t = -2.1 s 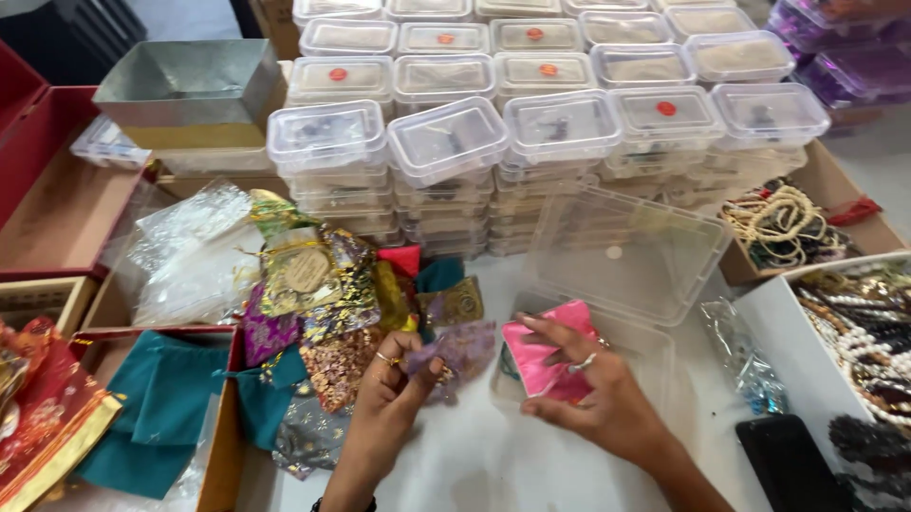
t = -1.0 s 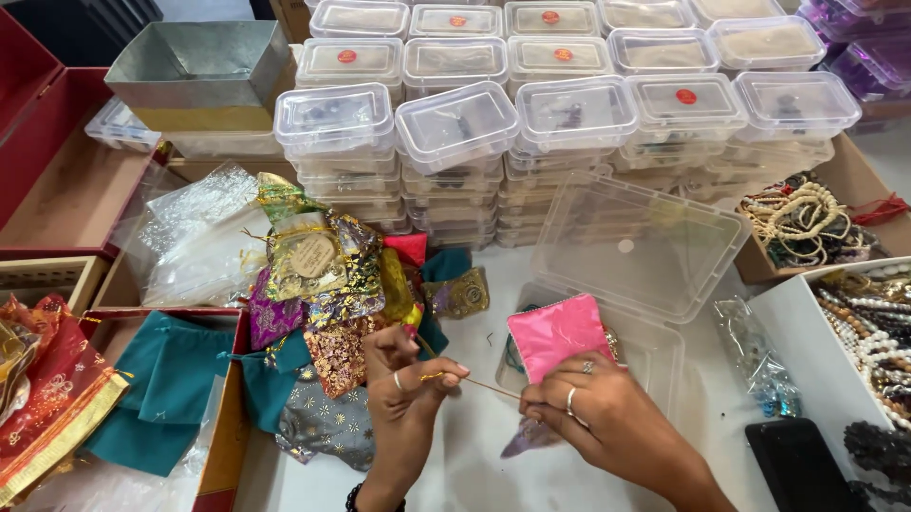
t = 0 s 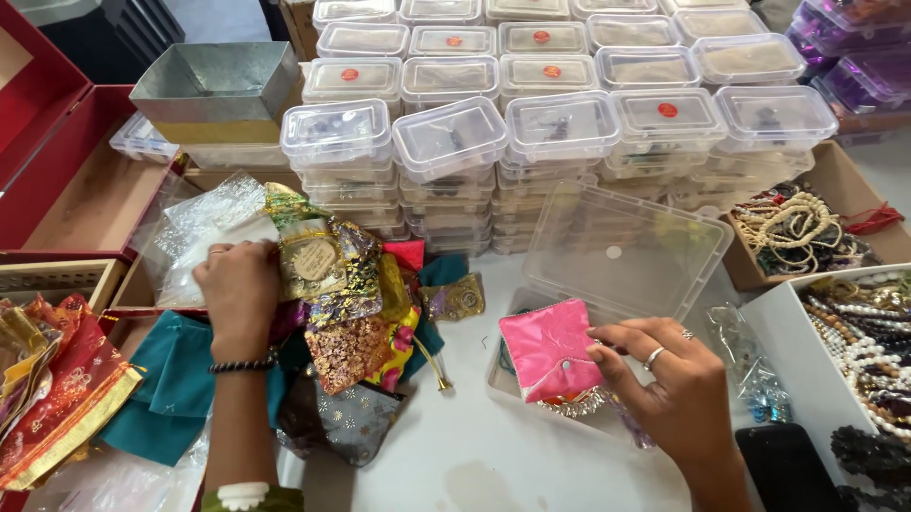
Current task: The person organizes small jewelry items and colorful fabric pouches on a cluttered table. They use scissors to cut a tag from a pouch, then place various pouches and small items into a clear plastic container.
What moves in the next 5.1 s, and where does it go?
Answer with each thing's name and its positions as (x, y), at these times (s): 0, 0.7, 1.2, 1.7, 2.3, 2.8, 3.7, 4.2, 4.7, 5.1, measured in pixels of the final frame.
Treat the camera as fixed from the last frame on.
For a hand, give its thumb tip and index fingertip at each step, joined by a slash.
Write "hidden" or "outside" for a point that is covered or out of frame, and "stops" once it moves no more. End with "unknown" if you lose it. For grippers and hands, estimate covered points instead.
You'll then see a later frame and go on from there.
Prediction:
pink satin pouch: (551, 350) (566, 333) (566, 333) (581, 339) (561, 342) (557, 348) (555, 340) (569, 329) stops
small sheer lilac pouch: (636, 427) (636, 427) (636, 427) (636, 427) (610, 417) stops
beige and gold drawstring pouch: (307, 260) (493, 366) (556, 344) (655, 364) (619, 355) (628, 355) stops
lilac pouch with gold print: (350, 277) (350, 277) (350, 277) (350, 277) (350, 277) (350, 277) (433, 294) (511, 355) (511, 341) (528, 351)
left hand: (265, 258)/(275, 244) (456, 323)/(475, 327) (441, 316)/(459, 312) (559, 370)/(564, 343) (547, 355)/(568, 336) (524, 350)/(529, 328) (389, 296)/(389, 286) (487, 365)/(486, 346) (469, 329)/(474, 321) (499, 330)/(502, 318)
right hand: (596, 349)/(602, 330) (536, 388)/(534, 346) (670, 333)/(664, 319) (685, 401)/(674, 374) (621, 419)/(601, 409) (637, 415)/(619, 397) (525, 363)/(538, 310) (546, 348)/(542, 334) (543, 356)/(543, 282) (525, 353)/(529, 339)

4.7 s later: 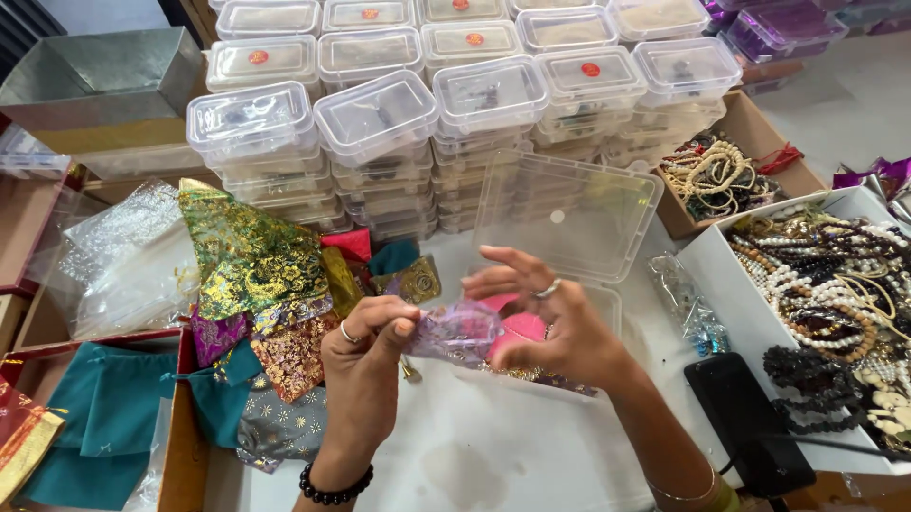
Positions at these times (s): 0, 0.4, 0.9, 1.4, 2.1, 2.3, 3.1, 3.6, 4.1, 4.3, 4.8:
clear plastic container with hinged lid: (544, 292) (544, 292) (544, 292) (544, 292) (511, 285) (490, 270) (509, 263) (509, 263) (509, 263) (504, 262) (513, 295)
lilac pouch with gold print: (455, 333) (470, 343) (567, 342) (579, 355) (540, 254) stops
green pouch with gold print: (248, 256) (248, 256) (248, 256) (248, 256) (363, 282) (434, 324) (449, 323) (476, 330) (444, 344) (442, 336) (411, 345)
left hand: (414, 324)/(418, 315) (445, 321)/(445, 309) (507, 343)/(515, 327) (348, 286)/(328, 274) (328, 287)/(339, 271) (393, 324)/(407, 311) (427, 313)/(435, 300) (434, 347)/(441, 331) (367, 328)/(369, 327) (349, 331)/(358, 321) (328, 333)/(340, 322)
right hand: (492, 341)/(483, 265) (475, 340)/(477, 325) (593, 369)/(578, 352) (594, 345)/(587, 317) (561, 382)/(543, 378) (548, 350)/(534, 348) (499, 342)/(478, 301) (482, 357)/(481, 297) (465, 354)/(474, 335) (480, 360)/(486, 302) (518, 323)/(549, 263)

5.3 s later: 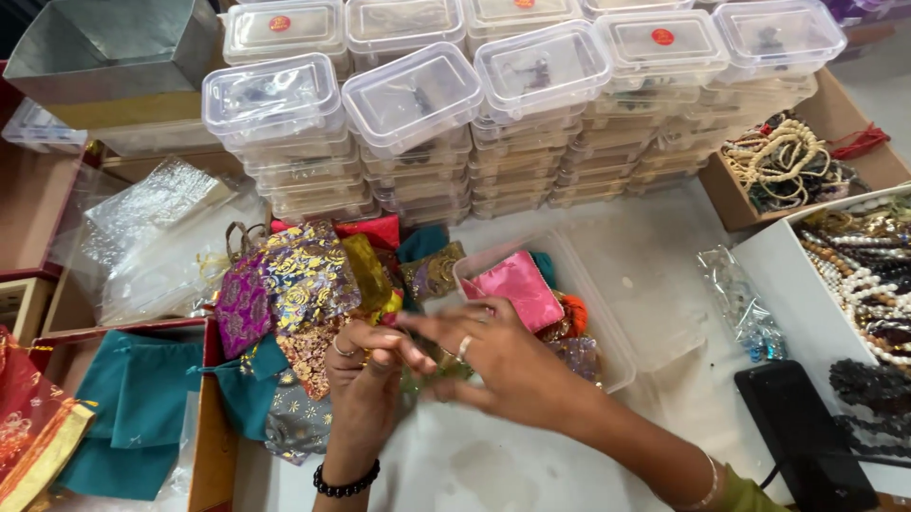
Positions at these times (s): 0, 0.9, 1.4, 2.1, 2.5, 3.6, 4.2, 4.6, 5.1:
green pouch with gold print: (431, 370) (539, 356) (535, 373) (528, 356) (536, 370) stops
lilac pouch with gold roses: (309, 276) (309, 276) (309, 276) (325, 275) (470, 300) (520, 261) (537, 264) (537, 272) (557, 260)
orange pouch with gold print: (307, 356) (307, 356) (307, 356) (413, 368) (464, 375) (468, 364) stops
left hand: (372, 355)/(387, 341) (514, 317)/(518, 300) (488, 333)/(491, 318) (319, 298)/(308, 272) (428, 326)/(440, 306) (415, 274)/(428, 260) (525, 295)/(528, 285) (509, 329)/(530, 316) (450, 353)/(444, 299)
right hand: (432, 396)/(422, 324) (546, 357)/(529, 332) (504, 326)/(506, 311) (513, 302)/(512, 288) (490, 313)/(485, 274) (615, 235)/(611, 224) (562, 294)/(551, 283) (562, 294)/(553, 278) (597, 310)/(580, 272)

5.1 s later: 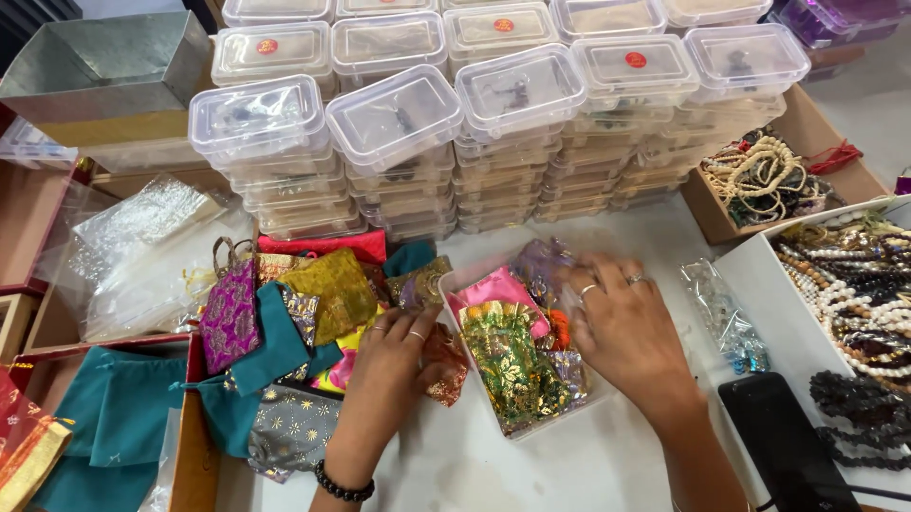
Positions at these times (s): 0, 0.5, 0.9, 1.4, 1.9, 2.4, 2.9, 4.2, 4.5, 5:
green pouch with gold print: (515, 366) (515, 366) (515, 366) (515, 366) (515, 366) (515, 366) (515, 366) (544, 380) (540, 388) (540, 388)
lilac pouch with gold roses: (544, 270) (532, 289) (508, 330) (516, 339) (524, 340) (490, 308) (494, 306) (468, 292) stops
left hand: (438, 360)/(433, 307) (432, 345)/(440, 309) (466, 346)/(459, 311) (445, 386)/(454, 375) (521, 368)/(507, 328) (484, 318)/(481, 300) (497, 318)/(489, 295) (439, 319)/(451, 295) (435, 345)/(428, 327) (431, 354)/(421, 337)
right hand: (582, 320)/(565, 282) (556, 303)/(565, 266) (523, 321)/(511, 301) (533, 333)/(525, 319) (533, 334)/(531, 325) (524, 326)/(526, 312) (498, 361)/(506, 343) (550, 322)/(555, 322) (517, 343)/(516, 314) (490, 357)/(491, 318)

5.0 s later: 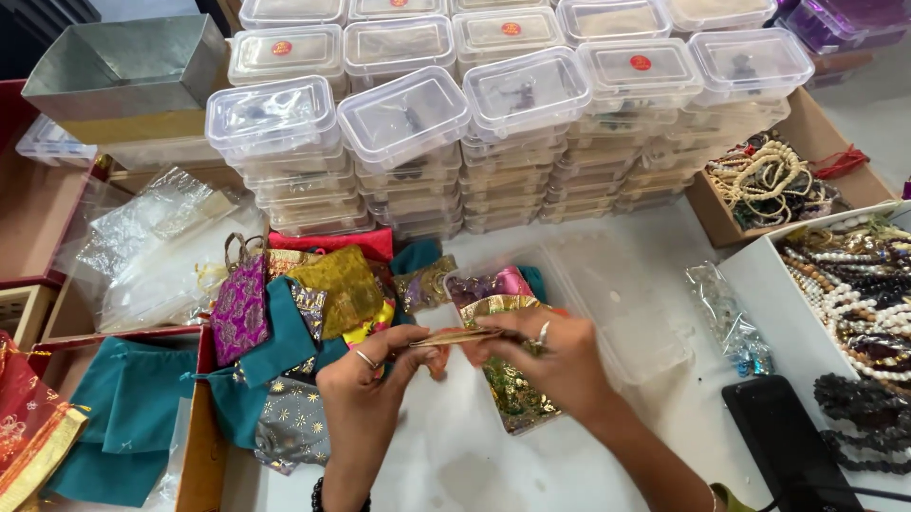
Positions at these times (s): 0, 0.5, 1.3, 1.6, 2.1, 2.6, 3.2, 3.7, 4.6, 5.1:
orange pouch with gold print: (448, 346) (504, 275) (506, 279) (495, 284) (504, 279) stops
mustard yellow pouch: (340, 289) (340, 289) (340, 289) (340, 289) (373, 282) (529, 321) (513, 310) (523, 307) (526, 295) (520, 292)
left hand: (427, 347)/(418, 331) (417, 313)/(433, 279) (414, 357)/(425, 344) (352, 310)/(298, 279) (359, 292)/(355, 270) (504, 361)/(512, 329) (468, 333)/(472, 309) (412, 356)/(443, 322) (473, 315)/(500, 281) (321, 330)/(273, 306)
right hand: (485, 352)/(486, 314) (583, 261)/(581, 255) (520, 306)/(516, 297) (513, 307)/(505, 300) (526, 287)/(518, 272) (567, 288)/(557, 272) (571, 309)/(563, 284) (618, 327)/(614, 319) (544, 306)/(556, 276) (548, 321)/(541, 294)

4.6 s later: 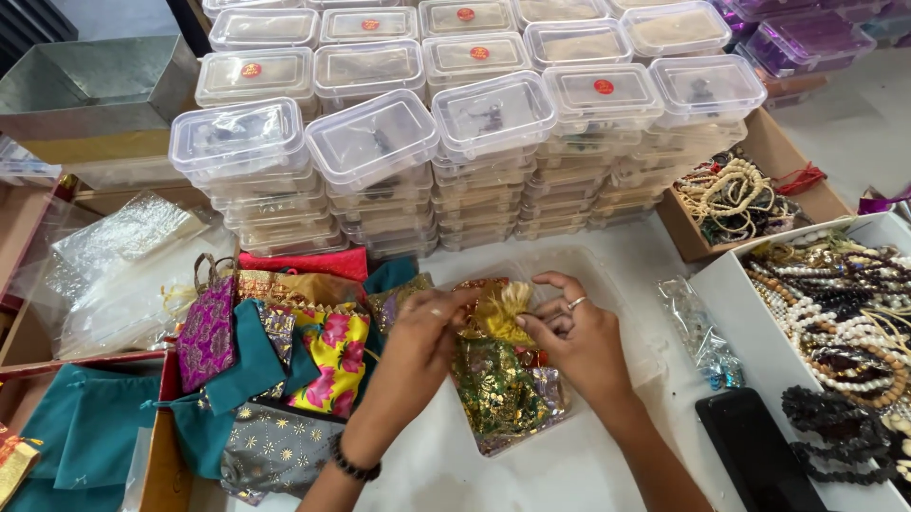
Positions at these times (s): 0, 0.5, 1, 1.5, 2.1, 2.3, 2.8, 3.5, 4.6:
small teal drawstring pouch: (251, 358) (256, 350) (212, 356) (446, 326) (450, 321) (469, 314) (482, 346) (478, 363) (466, 332)
grey zip pouch with gold motifs: (282, 448) (282, 448) (282, 448) (282, 448) (282, 448) (282, 448) (282, 448) (282, 448) (488, 396)
magenta brocade pouch: (206, 333) (206, 333) (206, 333) (206, 333) (206, 333) (206, 333) (206, 333) (206, 333) (204, 314)
left hand: (450, 332)/(476, 297) (295, 352)/(243, 328) (207, 371)/(202, 354) (408, 340)/(410, 319) (350, 324)/(368, 313) (386, 333)/(404, 327) (483, 360)/(476, 343) (344, 384)/(306, 362) (291, 355)/(210, 316)
right hand: (521, 320)/(533, 290) (526, 335)/(518, 308) (495, 328)/(481, 307) (492, 319)/(483, 291) (549, 284)/(546, 273) (567, 297)/(565, 291) (502, 350)/(495, 341) (518, 357)/(493, 349) (515, 362)/(510, 339)

